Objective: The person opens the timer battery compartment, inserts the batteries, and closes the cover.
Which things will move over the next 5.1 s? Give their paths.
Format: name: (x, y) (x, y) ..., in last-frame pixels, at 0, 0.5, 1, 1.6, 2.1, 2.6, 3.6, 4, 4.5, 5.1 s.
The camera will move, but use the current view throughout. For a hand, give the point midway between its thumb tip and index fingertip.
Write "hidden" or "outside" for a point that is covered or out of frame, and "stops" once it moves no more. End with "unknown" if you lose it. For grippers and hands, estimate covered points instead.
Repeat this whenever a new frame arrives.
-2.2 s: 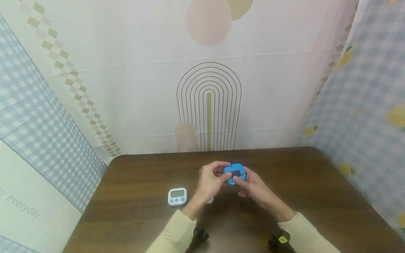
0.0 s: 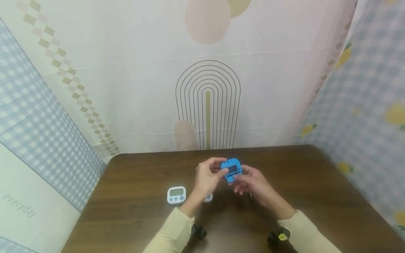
blue battery cover: (232, 179) (231, 178) (232, 179) (234, 183) (231, 189) (231, 196) (232, 199) stops
right hand: (234, 173) (235, 171) (235, 174) (236, 175) (233, 181) (233, 188) (235, 192) (234, 194) (237, 190) (245, 188)

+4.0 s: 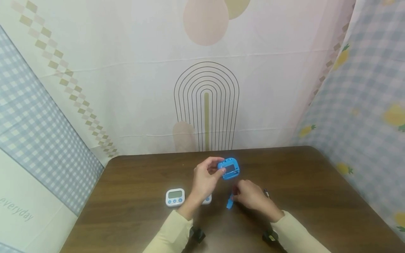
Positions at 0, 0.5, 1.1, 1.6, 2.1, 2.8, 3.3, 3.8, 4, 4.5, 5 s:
small black battery: (250, 199) (250, 199) (250, 199) (250, 199) (248, 198) hidden hidden hidden (244, 188) (243, 185) (242, 180)
right hand: (233, 195) (236, 192) (244, 190) (246, 192) (246, 194) (245, 195) (245, 195) (245, 194) (244, 191) (243, 188) (240, 181)

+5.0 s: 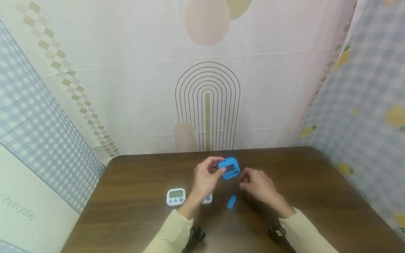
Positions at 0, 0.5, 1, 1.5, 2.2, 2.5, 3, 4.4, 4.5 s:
small black battery: (242, 180) (241, 177) (241, 174) (241, 172) (239, 169) (238, 169) (235, 172) (231, 175) (232, 176)
right hand: (241, 181) (241, 177) (243, 170) (244, 167) (241, 167) (240, 169) (236, 173) (230, 178) (230, 177)

